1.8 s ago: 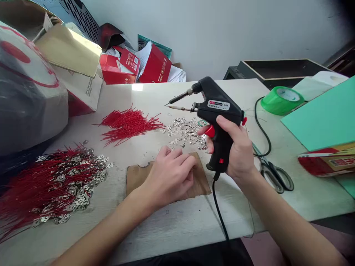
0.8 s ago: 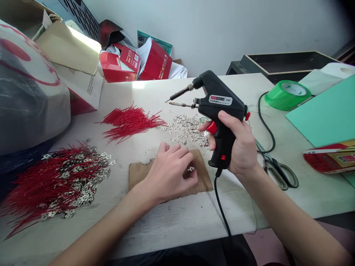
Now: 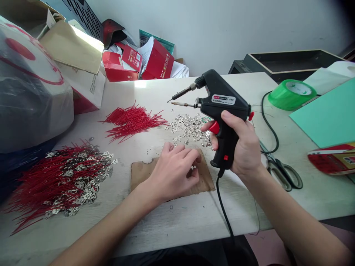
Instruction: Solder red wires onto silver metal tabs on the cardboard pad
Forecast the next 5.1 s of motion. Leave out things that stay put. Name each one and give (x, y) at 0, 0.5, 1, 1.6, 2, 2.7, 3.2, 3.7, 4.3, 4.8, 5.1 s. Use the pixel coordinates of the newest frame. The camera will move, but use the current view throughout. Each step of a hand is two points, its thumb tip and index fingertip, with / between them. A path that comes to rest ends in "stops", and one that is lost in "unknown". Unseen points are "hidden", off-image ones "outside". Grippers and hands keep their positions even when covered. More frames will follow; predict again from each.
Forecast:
black soldering gun: (225, 106) (225, 107) (221, 109) (270, 172) (263, 203) (249, 198) (243, 195) (244, 196) (243, 197) stops
left hand: (192, 166)/(195, 165) (177, 166)/(174, 170) (174, 168)/(173, 172) (167, 179)/(176, 182) (179, 174)/(184, 176) stops
right hand: (222, 110)/(212, 117) (221, 110)/(210, 116) (217, 116)/(207, 124) (263, 177)/(244, 181) (257, 208)/(238, 206) (249, 204)/(229, 197) (243, 202)/(225, 199) (243, 201)/(226, 200) (242, 203)/(226, 202) (242, 204)/(229, 212) (241, 204)/(232, 216)

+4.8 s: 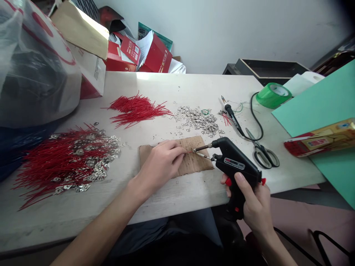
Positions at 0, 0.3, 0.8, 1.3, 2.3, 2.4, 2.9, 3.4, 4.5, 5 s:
right hand: (237, 171)/(226, 181) (236, 171)/(228, 184) (237, 171)/(223, 178) (237, 171)/(223, 176) (236, 172)/(223, 171) (236, 172)/(223, 172) (236, 172)/(223, 172) (236, 171)/(225, 178) (237, 172)/(224, 172) (240, 171)/(226, 171)

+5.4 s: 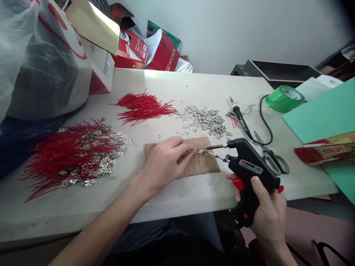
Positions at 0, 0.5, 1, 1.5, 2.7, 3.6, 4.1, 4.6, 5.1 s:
black soldering gun: (252, 173) (258, 171) (259, 170) stops
silver metal tab: (201, 151) (201, 151) (201, 151) (201, 151) (201, 151) (201, 151) (201, 151) (218, 147) (219, 145)
thin red wire: (193, 154) (192, 154) (190, 155) (189, 156) (189, 156) (192, 154) (193, 150) (203, 148) (204, 148)
left hand: (193, 153)/(193, 154) (213, 180)/(217, 154) (213, 179)/(219, 151) (193, 147)/(191, 150) (176, 140)/(182, 137) (188, 155)/(186, 155) (187, 150)/(185, 154) (192, 148)/(193, 150) (192, 149)/(193, 152)
right hand: (252, 175)/(234, 174) (255, 173)/(238, 174) (257, 174)/(239, 173) (259, 175)/(239, 171) (258, 176)/(243, 173) (259, 173)/(239, 172) stops

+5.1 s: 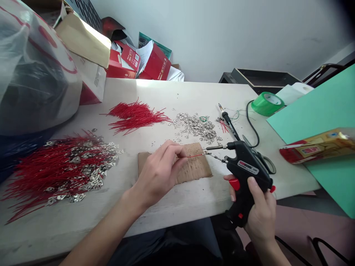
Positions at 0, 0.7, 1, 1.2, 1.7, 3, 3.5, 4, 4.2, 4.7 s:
silver metal tab: (208, 152) (210, 155) (210, 156) (210, 156) (212, 158) (211, 157) (211, 157) (211, 158) (212, 158) (212, 162)

